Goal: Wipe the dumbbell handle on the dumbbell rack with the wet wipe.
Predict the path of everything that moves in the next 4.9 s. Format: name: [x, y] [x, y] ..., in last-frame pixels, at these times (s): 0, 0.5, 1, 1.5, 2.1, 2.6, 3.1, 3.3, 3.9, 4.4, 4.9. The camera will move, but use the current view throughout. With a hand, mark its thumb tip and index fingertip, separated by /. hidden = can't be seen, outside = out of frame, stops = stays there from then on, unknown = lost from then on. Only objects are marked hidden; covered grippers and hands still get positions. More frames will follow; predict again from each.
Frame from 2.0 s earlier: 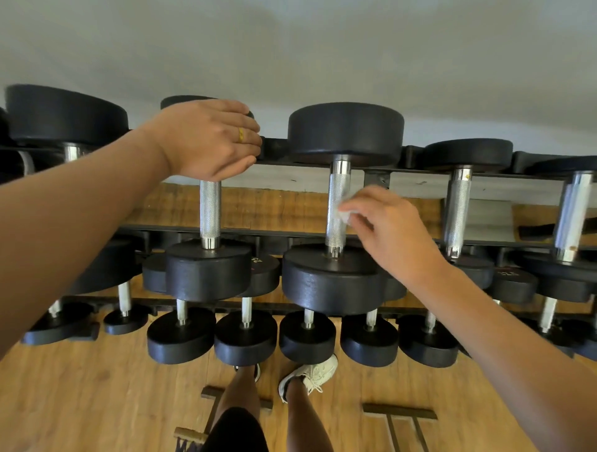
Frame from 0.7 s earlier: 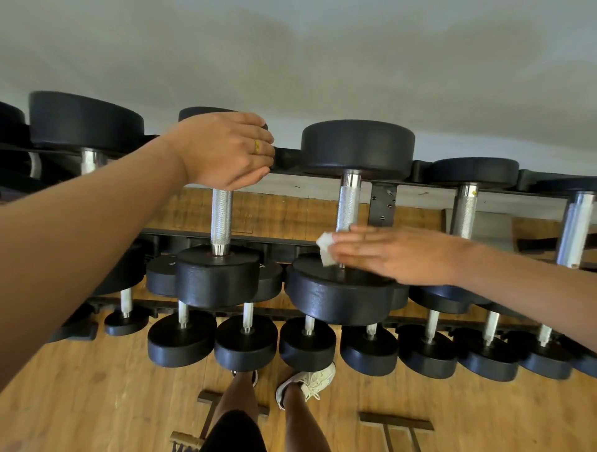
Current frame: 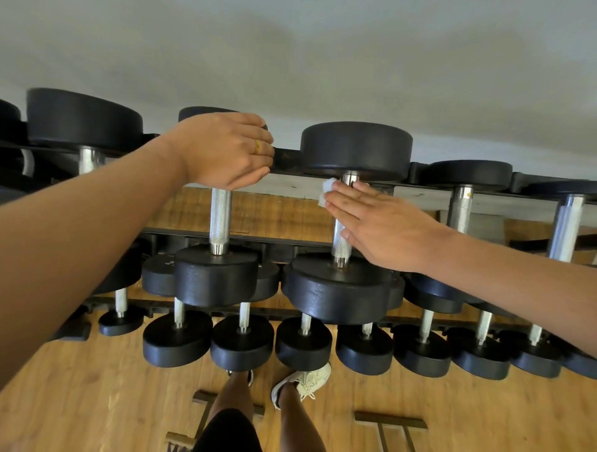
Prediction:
white wet wipe: [327, 191] [328, 191] [326, 202] [322, 244] [323, 245] [349, 220] [468, 220] [495, 228] [480, 206] [473, 204] [475, 195]
left hand: [270, 167]/[264, 156] [269, 167]/[265, 156] [271, 164]/[266, 152] [263, 163]/[266, 138] [262, 160]/[265, 137] [261, 160]/[264, 142] [405, 180]/[405, 172] [409, 183]/[403, 173] [404, 185]/[408, 171] stops
right hand: [344, 233]/[330, 205] [375, 216]/[331, 194] [369, 228]/[326, 204] [368, 252]/[329, 244] [381, 267]/[343, 259] [362, 231]/[358, 220] [470, 234]/[473, 216] [499, 233]/[498, 218] [483, 212]/[489, 199] [479, 209]/[482, 197] [476, 203]/[482, 192]

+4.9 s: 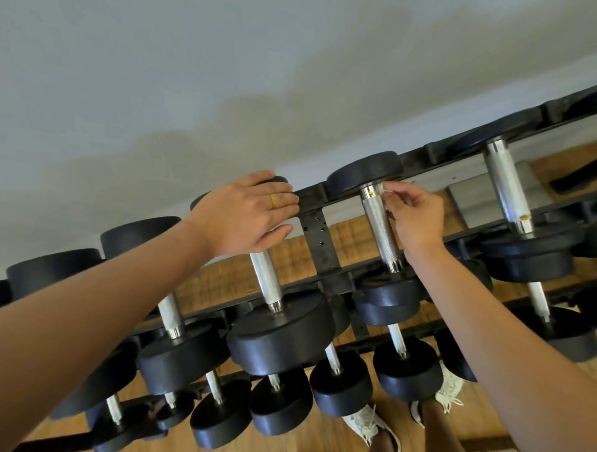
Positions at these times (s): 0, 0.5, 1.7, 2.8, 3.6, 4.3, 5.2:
white wet wipe: [382, 190] [383, 190] [386, 201] [404, 255] [385, 198] [403, 255] [401, 251]
right hand: [388, 196]/[384, 185] [383, 192]/[380, 189] [386, 203]/[380, 190] [402, 252]/[394, 242] [384, 197]/[376, 187] [405, 251]/[395, 241] [401, 253]/[396, 239]

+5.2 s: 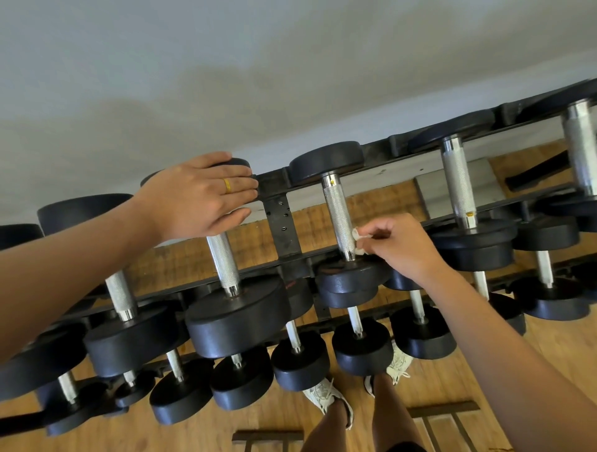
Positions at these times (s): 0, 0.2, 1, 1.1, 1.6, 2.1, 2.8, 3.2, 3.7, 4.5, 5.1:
white wet wipe: [357, 240] [357, 196] [342, 192] [347, 207] [353, 244] [354, 247] [347, 211] [350, 231] [355, 250] [335, 182] [338, 231]
right hand: [357, 242]/[354, 228] [359, 198]/[357, 186] [348, 194]/[340, 180] [351, 210]/[342, 190] [356, 245]/[352, 235] [356, 248]/[353, 240] [345, 213]/[343, 207] [350, 230]/[350, 233] [354, 250]/[351, 241] [350, 213]/[335, 191] [370, 248]/[344, 231]

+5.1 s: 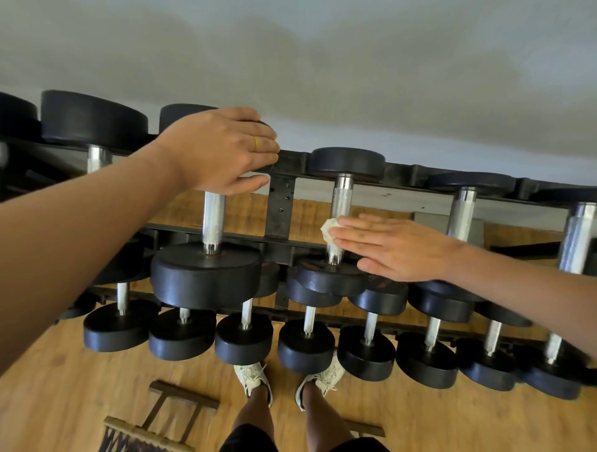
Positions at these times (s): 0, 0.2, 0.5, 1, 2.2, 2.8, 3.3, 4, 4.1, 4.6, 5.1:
white wet wipe: [332, 232] [344, 190] [328, 238] [330, 196] [323, 212] [326, 191] [320, 240] [324, 243] [332, 243] [417, 231] [494, 214]
left hand: [269, 171]/[270, 145] [268, 171]/[270, 146] [268, 170]/[269, 145] [268, 169]/[267, 147] [266, 166]/[264, 152] [265, 167]/[264, 152] [267, 163]/[265, 149] [267, 170]/[265, 151] [267, 170]/[264, 152] [339, 195]/[344, 176] [389, 191]/[381, 178]
right hand: [356, 260]/[338, 234] [358, 236]/[347, 195] [352, 275]/[329, 246] [341, 231]/[326, 203] [320, 257]/[317, 221] [327, 228]/[320, 203] [334, 269]/[324, 256] [337, 250]/[316, 238] [343, 248]/[326, 233] [429, 233]/[420, 218] [497, 218]/[499, 205]

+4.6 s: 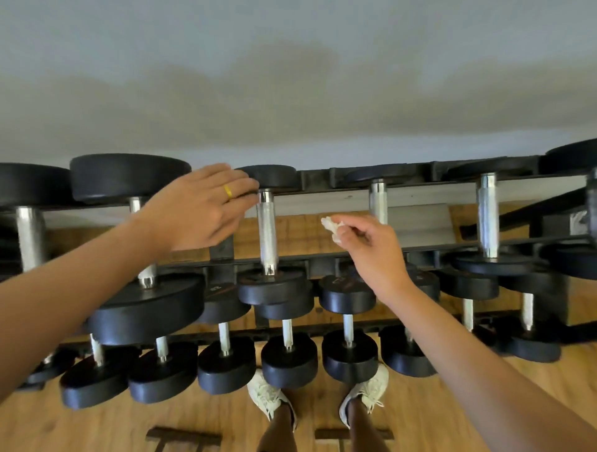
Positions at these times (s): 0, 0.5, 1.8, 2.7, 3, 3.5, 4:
white wet wipe: [332, 228] [405, 199] [391, 194] [389, 190] [390, 189] [387, 195] [387, 204]
left hand: [246, 210]/[254, 192] [305, 197]/[299, 186] [306, 202]/[283, 191] stops
right hand: [343, 228]/[333, 216] [409, 202]/[407, 190] [388, 199]/[391, 188] [389, 198]/[385, 189] [389, 201]/[383, 191] [389, 203]/[382, 193] [389, 212]/[382, 201]

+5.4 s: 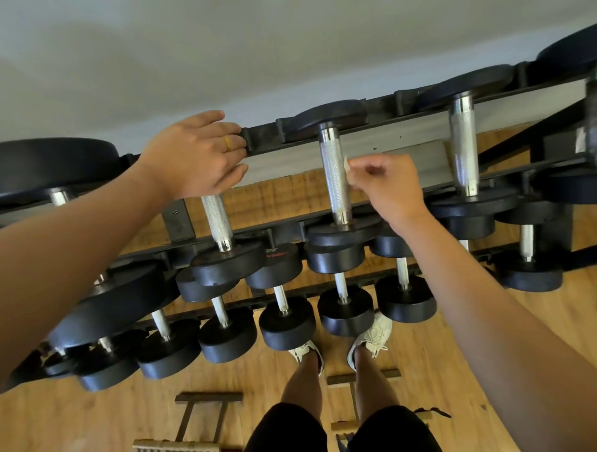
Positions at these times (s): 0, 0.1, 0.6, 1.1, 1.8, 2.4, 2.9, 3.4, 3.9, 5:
white wet wipe: [347, 167] [346, 161] [350, 168] [342, 141] [343, 168] [346, 184] [349, 165] [338, 167] [344, 190] [339, 175]
right hand: [350, 175]/[344, 165] [350, 171]/[344, 160] [354, 176]/[349, 165] [344, 147]/[339, 137] [347, 170]/[339, 166] [350, 189]/[343, 180] [353, 168]/[349, 154] [344, 170]/[343, 176] [344, 193]/[342, 184] [340, 180]/[339, 184]

